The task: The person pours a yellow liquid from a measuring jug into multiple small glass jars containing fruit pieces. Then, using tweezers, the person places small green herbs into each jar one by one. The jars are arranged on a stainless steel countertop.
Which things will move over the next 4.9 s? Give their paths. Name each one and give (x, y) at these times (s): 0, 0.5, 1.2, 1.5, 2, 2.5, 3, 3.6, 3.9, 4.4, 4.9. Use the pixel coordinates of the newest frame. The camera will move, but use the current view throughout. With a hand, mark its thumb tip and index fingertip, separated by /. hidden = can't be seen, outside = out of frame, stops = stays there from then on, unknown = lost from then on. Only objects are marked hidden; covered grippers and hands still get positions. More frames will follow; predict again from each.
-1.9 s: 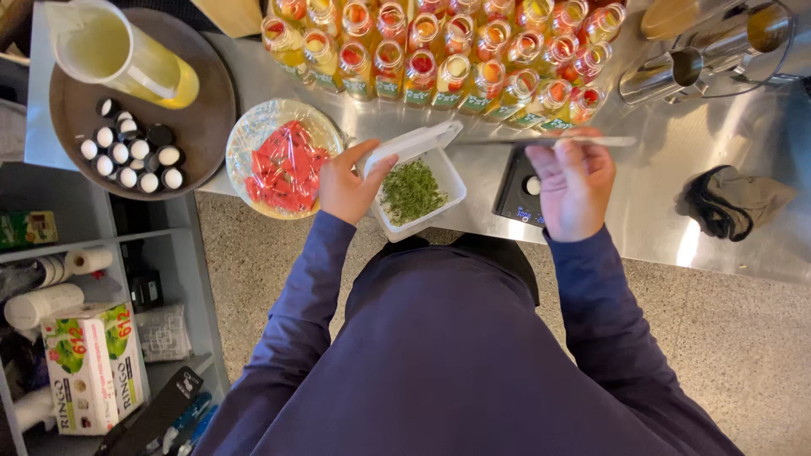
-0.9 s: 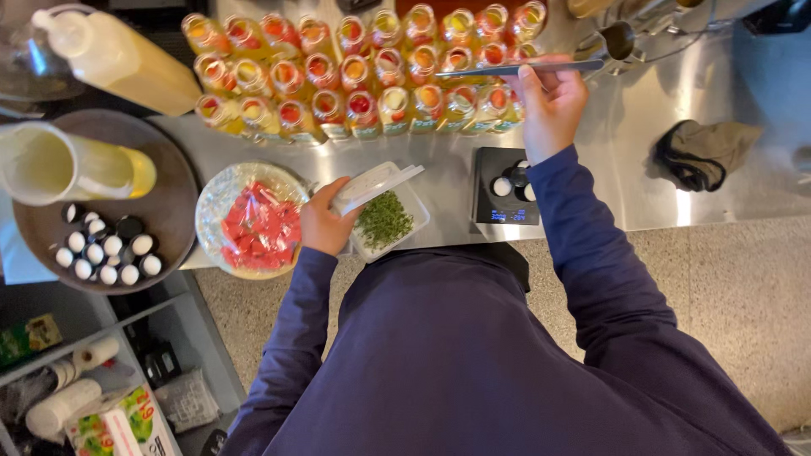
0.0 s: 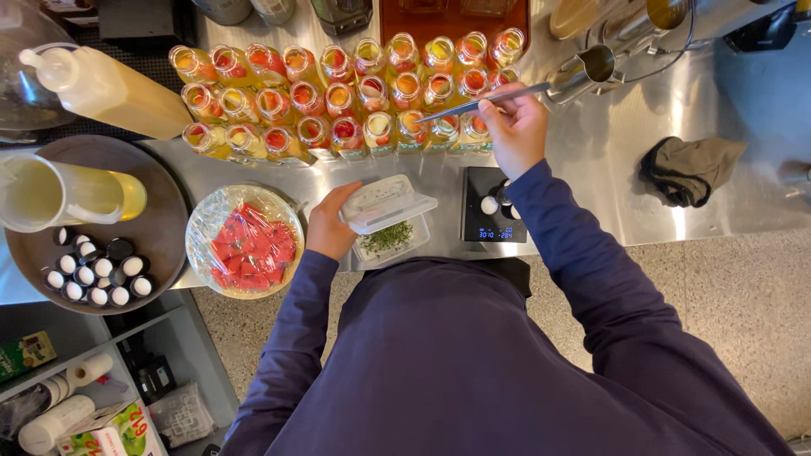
long metal tweezers: (484, 104) (477, 104) (441, 95) (479, 91) (584, 140) (642, 109) (619, 156) (491, 231) (452, 233) (423, 237) (463, 182)
clear plastic herb box with hinged lid: (389, 223) (387, 220) (389, 219) (391, 218) (406, 212) (462, 194) (455, 219) (382, 215) (347, 216) (332, 217) (334, 211)
left hand: (371, 213)/(358, 182) (374, 213)/(357, 183) (375, 213)/(358, 183) (367, 214)/(356, 184) (375, 195)/(369, 175) (421, 188)/(416, 162) (420, 201)/(413, 185) (368, 209)/(355, 169) (333, 206)/(320, 167) (316, 206)/(304, 168) (312, 195)/(306, 166)
right hand: (485, 101)/(491, 94) (480, 102)/(486, 96) (437, 105)/(440, 93) (475, 98)/(482, 81) (587, 148)/(591, 133) (638, 126)/(647, 100) (626, 157)/(642, 135) (460, 227)/(474, 217) (427, 230)/(437, 220) (407, 231)/(405, 225) (467, 188)/(477, 173)

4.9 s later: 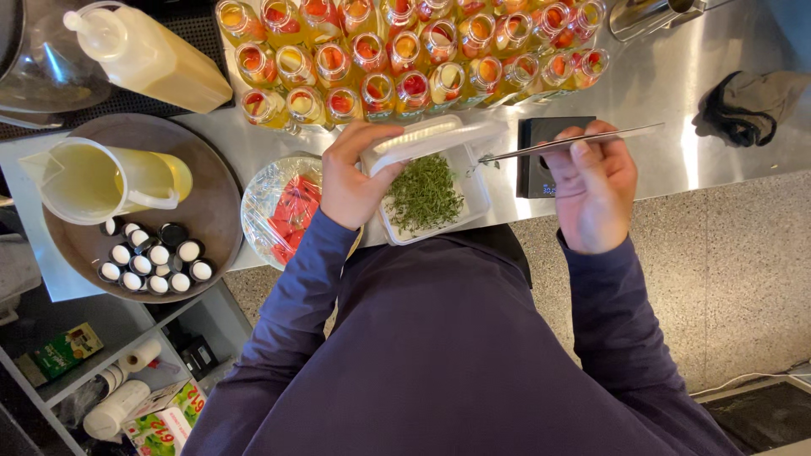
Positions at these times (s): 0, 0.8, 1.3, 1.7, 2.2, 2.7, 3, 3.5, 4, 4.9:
long metal tweezers: (573, 141) (528, 147) (504, 194) (521, 179) (498, 186) (525, 147) (521, 149) (597, 113) (571, 65) (520, 74)
left hand: (402, 164)/(397, 132) (398, 165)/(394, 134) (422, 165)/(408, 134) (416, 166)/(407, 134) (415, 167)/(405, 133) (407, 158)/(398, 138) (409, 154)/(399, 136) (401, 169)/(394, 142) (405, 178)/(401, 146) (426, 187)/(416, 152)
right hand: (580, 147)/(589, 130) (501, 165)/(511, 145) (476, 195)/(481, 186) (483, 185)/(488, 174) (474, 186)/(478, 176) (531, 151)/(539, 137) (526, 152)/(532, 139) (598, 118)/(609, 106) (574, 72)/(588, 60) (504, 80)/(514, 68)

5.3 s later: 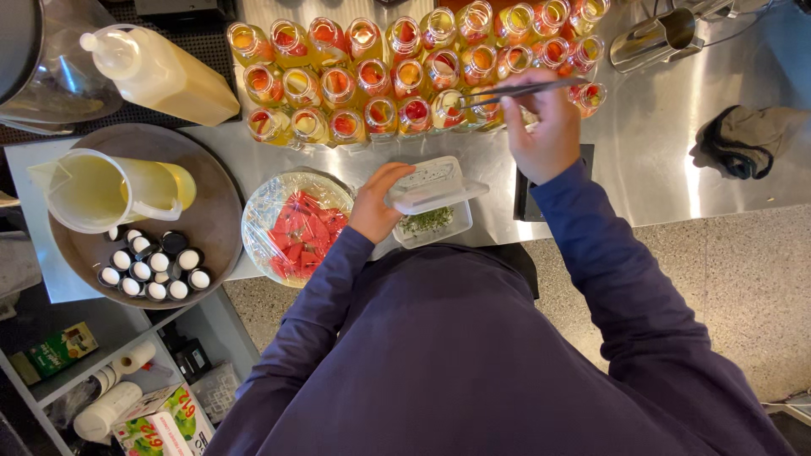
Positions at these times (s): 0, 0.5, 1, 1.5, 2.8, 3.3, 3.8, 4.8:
long metal tweezers: (525, 89) (539, 211) (507, 221) (502, 226) (564, 149) (550, 152) (537, 153) (506, 77)
small green herb sprig: hidden hidden hidden hidden (449, 168) (446, 181) (439, 182) (418, 111)
left hand: (414, 201)/(411, 168) (402, 196)/(402, 166) (416, 200)/(407, 168) (413, 202)/(404, 170) (394, 200)/(391, 171) (412, 254)/(409, 186) (427, 194)/(427, 186) (408, 199)/(407, 193)
right hand: (507, 98)/(518, 81) (516, 209)/(525, 198) (484, 215)/(483, 209) (481, 219)/(478, 212) (557, 154)/(573, 142) (543, 158)/(556, 144) (533, 159)/(543, 147) (495, 84)/(506, 70)

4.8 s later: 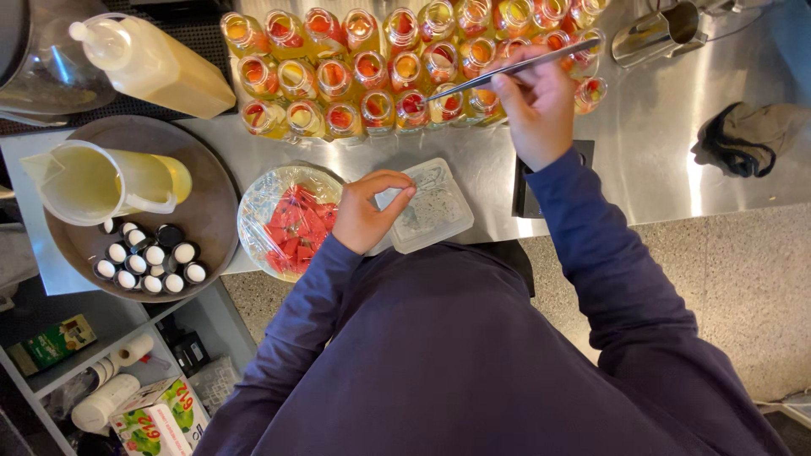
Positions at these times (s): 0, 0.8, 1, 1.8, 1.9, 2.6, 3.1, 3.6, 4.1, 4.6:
long metal tweezers: (512, 70) (463, 50) (488, 44) (602, 182) (606, 187) (528, 222) (498, 205) (483, 198) (511, 188) (516, 188)
clear plastic herb box with hinged lid: (426, 205) (426, 205) (426, 205) (426, 205) (426, 205) (437, 196) (434, 195) (433, 196) (432, 193) (437, 190)
left hand: (411, 192)/(409, 186) (392, 221)/(389, 217) (405, 242)/(403, 238) (437, 246)/(432, 247) (431, 238)/(425, 244) (428, 233)/(407, 211) (425, 236)/(408, 210) (425, 236)/(407, 209) (425, 235)/(404, 205) (447, 232)/(431, 235)
right hand: (500, 77)/(512, 62) (457, 68)/(461, 46) (481, 56)/(490, 33) (603, 189)/(611, 172) (601, 193)/(611, 177) (514, 224)/(519, 219) (487, 211)/(489, 200) (479, 203)/(484, 189) (507, 193)/(514, 183) (519, 189)/(523, 178)

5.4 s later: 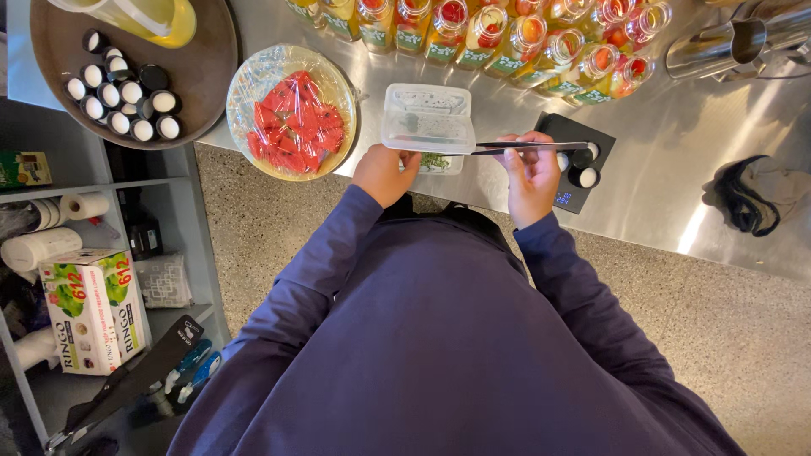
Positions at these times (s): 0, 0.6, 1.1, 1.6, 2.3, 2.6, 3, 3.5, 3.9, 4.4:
long metal tweezers: (517, 147) (508, 154) (513, 160) (512, 156) (487, 175) (459, 181) (451, 181) (509, 154) stops
left hand: (418, 160)/(414, 154) (417, 157)/(415, 154) (417, 157)/(414, 154) (419, 159)/(420, 152) (401, 154)/(391, 139) (400, 153)/(398, 126) (403, 154)/(399, 122) (414, 163)/(404, 148) (411, 157)/(409, 150) (408, 154)/(404, 150)
right hand: (508, 153)/(520, 141) (495, 157)/(504, 148) (497, 163)/(509, 152) (496, 159)/(507, 149) (477, 176)/(481, 167) (454, 181)/(455, 173) (446, 175)/(447, 167) (503, 156)/(512, 148) (502, 156)/(509, 148) (496, 162)/(507, 152)

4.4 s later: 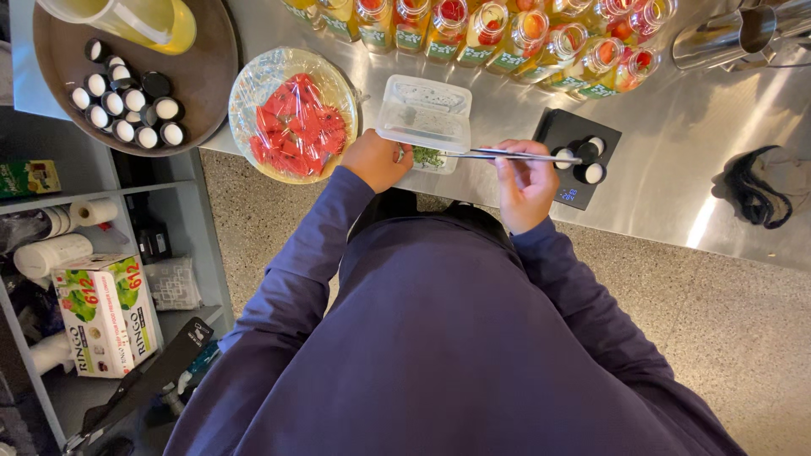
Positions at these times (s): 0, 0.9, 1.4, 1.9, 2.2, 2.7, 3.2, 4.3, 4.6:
long metal tweezers: (509, 156) (566, 166) (623, 45) (502, 1) outside outside (530, 164) (512, 139) (510, 149)
left hand: (409, 154)/(405, 150) (399, 159)/(376, 166) (381, 158)/(381, 136) (378, 154)/(377, 129) (377, 155)/(375, 126) (381, 159)/(383, 122) (395, 164)/(399, 109) (405, 165)/(408, 109) (406, 165)/(408, 110)
right hand: (498, 159)/(509, 149) (558, 165)/(574, 155) (616, 44)/(637, 38) (496, 1)/outside (463, 1)/outside outside (524, 161)/(536, 154) (496, 143)/(503, 136) (515, 151)/(522, 143)

